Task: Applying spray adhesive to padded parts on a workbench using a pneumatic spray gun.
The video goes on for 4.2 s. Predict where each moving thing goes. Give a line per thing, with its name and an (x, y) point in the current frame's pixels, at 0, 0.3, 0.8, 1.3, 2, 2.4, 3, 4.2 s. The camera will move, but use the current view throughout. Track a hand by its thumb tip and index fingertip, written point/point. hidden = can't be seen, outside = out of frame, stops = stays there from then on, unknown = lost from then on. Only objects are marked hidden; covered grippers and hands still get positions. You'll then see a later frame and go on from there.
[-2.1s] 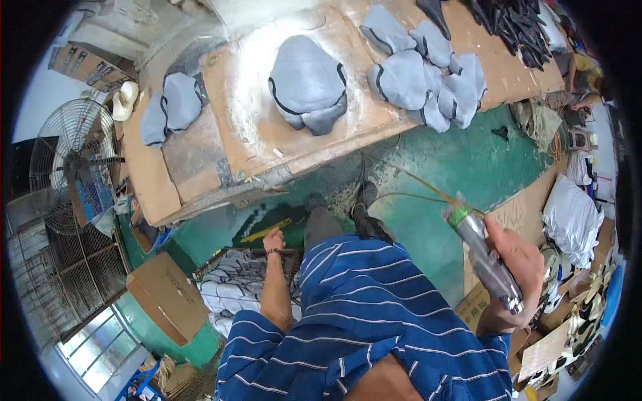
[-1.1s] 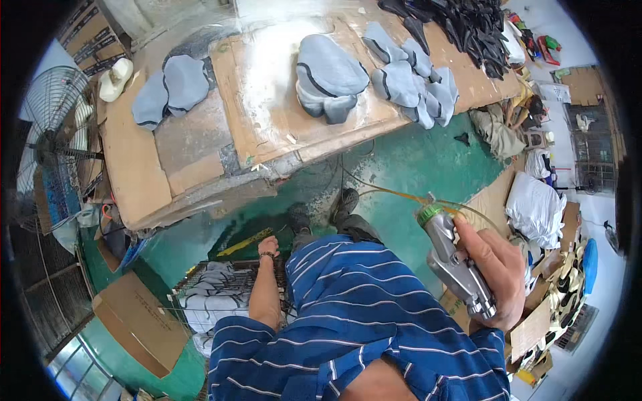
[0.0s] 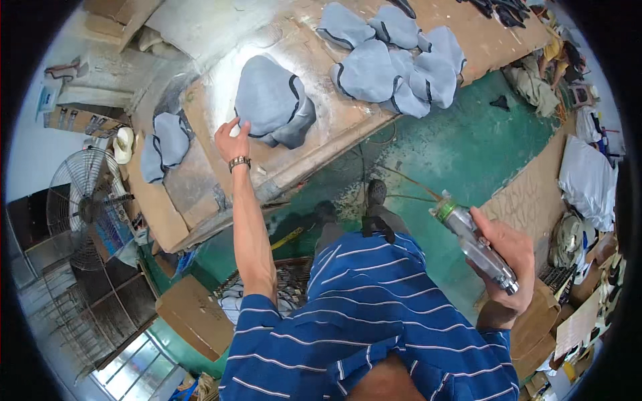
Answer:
metal spray gun with green collar: (475, 246) (490, 189) (430, 174) (409, 150) (460, 235) (468, 213) (401, 179) (391, 228)
gray padded piece with black trim: (268, 95) (268, 95) (268, 95) (268, 95) (268, 95) (265, 92) (176, 98) (194, 109)
left hand: (247, 125)/(236, 119) (248, 126)/(238, 120) (221, 127)/(218, 122) (238, 165)/(236, 160) (225, 120)/(221, 111) (254, 119)/(249, 112) (144, 105)/(139, 104) (267, 212)/(267, 207)
right hand: (472, 272)/(480, 208) (486, 213)/(484, 150) (428, 208)/(424, 124) (398, 185)/(399, 100) (454, 252)/(448, 185) (482, 247)/(470, 168) (405, 206)/(390, 144) (388, 263)/(395, 173)

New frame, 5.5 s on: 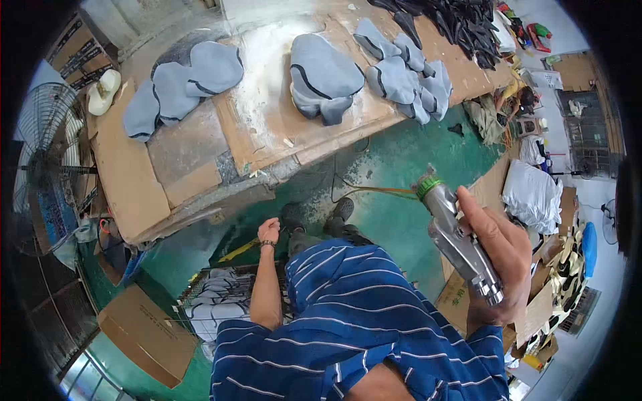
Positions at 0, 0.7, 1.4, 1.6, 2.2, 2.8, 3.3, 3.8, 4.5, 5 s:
metal spray gun with green collar: (457, 239) (451, 293) (505, 214) (510, 191) (515, 145) (516, 149) (519, 178) (522, 182) (486, 171) (465, 167)
gray padded piece with black trim: (326, 67) (326, 67) (326, 67) (326, 67) (326, 67) (326, 67) (326, 67) (327, 66) (252, 38) (157, 104)
left hand: (275, 222)/(276, 218) (284, 186)/(282, 182) (299, 89)/(290, 77) (292, 93)/(284, 80) (292, 93)/(288, 79) (275, 130)/(264, 123) (287, 122)/(281, 114) (312, 86)/(309, 77) (208, 28)/(202, 23) (131, 122)/(123, 120)
right hand: (454, 246)/(464, 187) (446, 303)/(462, 251) (503, 230)/(504, 190) (513, 206)/(507, 170) (518, 159)/(507, 129) (520, 158)/(507, 129) (516, 185)/(513, 154) (522, 192)/(520, 159) (488, 187)/(481, 152) (463, 182)/(455, 145)

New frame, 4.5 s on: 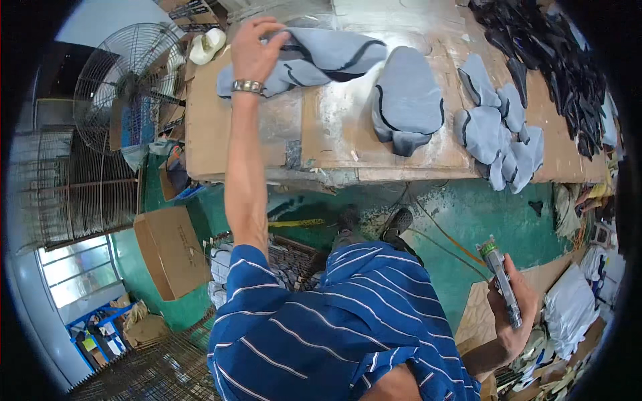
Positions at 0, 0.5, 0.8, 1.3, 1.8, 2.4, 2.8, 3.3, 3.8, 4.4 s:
metal spray gun with green collar: (501, 281) (477, 266) (462, 255) (457, 257) (515, 253) (500, 308) (487, 297) (378, 331) (368, 357) (444, 359)
gray padded piece with black trim: (331, 52) (240, 85) (222, 94) (234, 133) (230, 139) stops
left hand: (287, 35)/(281, 28) (213, 92)/(208, 88) (196, 103)/(191, 99) (230, 161)/(229, 154) (247, 176)/(242, 163) (304, 224)/(308, 213) (306, 219)/(312, 209) (310, 211)/(316, 201) (327, 182)/(331, 172) (358, 84)/(359, 76)
right hand: (492, 298)/(509, 258) (465, 280)/(481, 238) (449, 270)/(467, 227) (445, 270)/(460, 230) (500, 265)/(526, 222) (492, 318)/(516, 275) (470, 311)/(505, 264) (379, 338)/(413, 293) (366, 360)/(387, 331) (440, 362)/(466, 330)

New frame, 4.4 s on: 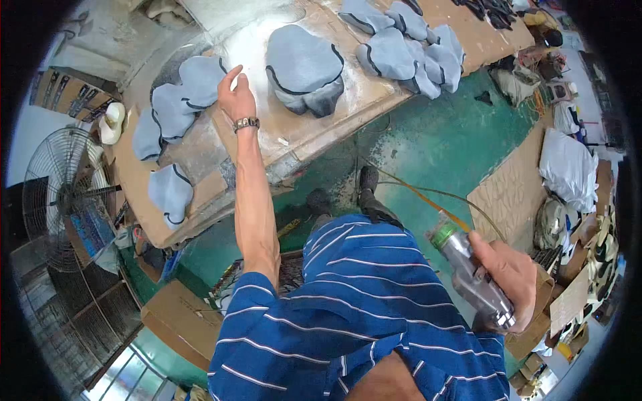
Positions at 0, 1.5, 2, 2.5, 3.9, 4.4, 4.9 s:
metal spray gun with green collar: (473, 275) (518, 130) (529, 164) (534, 172) (493, 162) (501, 143) (487, 170)
gray padded piece with black trim: (303, 60) (303, 60) (303, 60) (303, 60) (200, 167) stops
left hand: (244, 76)/(241, 69) (271, 128)/(257, 115) (271, 157)/(264, 146) (285, 91)/(273, 78) (201, 196)/(195, 190) (193, 207)/(182, 204) (227, 213)/(221, 206)
right hand: (471, 281)/(477, 230) (516, 148)/(503, 103) (527, 185)/(520, 128) (543, 198)/(524, 144) (493, 180)/(481, 129) (500, 152)/(489, 98) (491, 190)/(480, 124)

